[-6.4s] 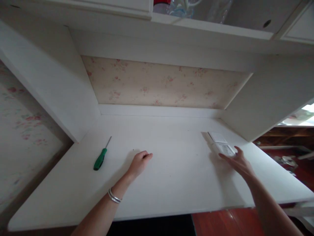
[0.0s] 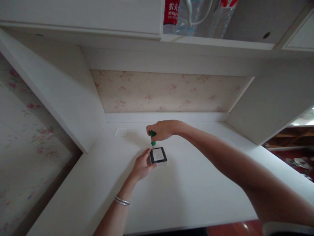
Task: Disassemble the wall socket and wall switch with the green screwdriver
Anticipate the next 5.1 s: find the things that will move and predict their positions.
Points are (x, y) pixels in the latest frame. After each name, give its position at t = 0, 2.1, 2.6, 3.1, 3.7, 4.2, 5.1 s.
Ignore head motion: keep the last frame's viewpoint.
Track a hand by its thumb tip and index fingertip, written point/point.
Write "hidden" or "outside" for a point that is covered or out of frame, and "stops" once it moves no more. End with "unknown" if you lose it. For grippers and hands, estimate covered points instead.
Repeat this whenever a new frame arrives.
right hand: (151, 141)/(150, 136) (148, 138)/(148, 136) (149, 141)/(147, 137) (150, 139)/(146, 135) (150, 138)/(147, 136) (150, 139)/(148, 134) (158, 134)/(157, 133)

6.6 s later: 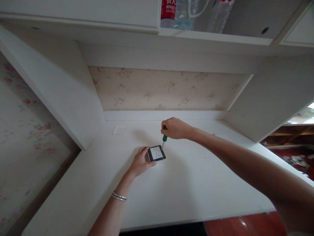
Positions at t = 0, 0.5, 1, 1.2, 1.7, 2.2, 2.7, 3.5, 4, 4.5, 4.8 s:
right hand: (164, 130)/(164, 131) (163, 131)/(163, 132) (163, 131)/(163, 133) (163, 131)/(163, 133) (159, 133)/(163, 131) (161, 135)/(159, 133) (161, 131)/(158, 129) (161, 135)/(158, 133) (158, 132)/(157, 131) (160, 132)/(160, 130) (163, 134)/(156, 131)

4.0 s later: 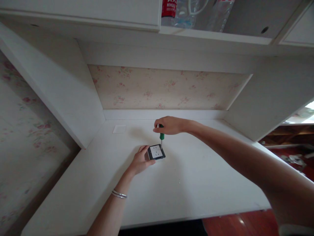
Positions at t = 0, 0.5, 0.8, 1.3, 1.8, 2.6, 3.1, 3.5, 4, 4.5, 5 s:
right hand: (158, 130)/(157, 130) (160, 131)/(160, 129) (163, 133)/(156, 130) (162, 134)/(158, 130) (162, 132)/(162, 130) (162, 131)/(159, 131) (162, 129)/(161, 127) (163, 132)/(159, 130) (161, 130)/(161, 129) (164, 132)/(158, 124) (164, 130)/(162, 127)

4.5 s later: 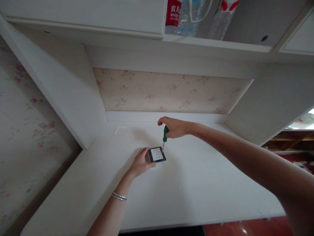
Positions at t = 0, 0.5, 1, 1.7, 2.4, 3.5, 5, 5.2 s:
green screwdriver: (165, 136) (167, 137) (167, 137) (165, 138) (180, 149) (172, 163) stops
left hand: (154, 164)/(151, 149) (155, 164)/(152, 149) (156, 165)/(150, 148) (156, 166)/(150, 150) (157, 163)/(148, 146) (161, 164)/(153, 146) (155, 154)/(155, 149) (154, 154)/(154, 151)
right hand: (165, 134)/(159, 127) (165, 133)/(164, 130) (166, 137)/(160, 130) (167, 139)/(162, 137) (184, 149)/(181, 146) (168, 151)/(164, 147) stops

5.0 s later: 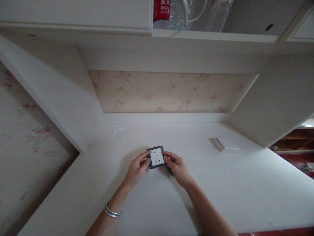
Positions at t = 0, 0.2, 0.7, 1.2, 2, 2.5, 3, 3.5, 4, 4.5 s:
left hand: (150, 159)/(151, 153) (150, 159)/(150, 155) (150, 159)/(150, 155) (152, 162)/(152, 158) (152, 162)/(150, 157) (151, 160)/(152, 158) (151, 159)/(151, 158) (150, 159)/(150, 159) (148, 159)/(152, 157) (151, 160)/(149, 160)

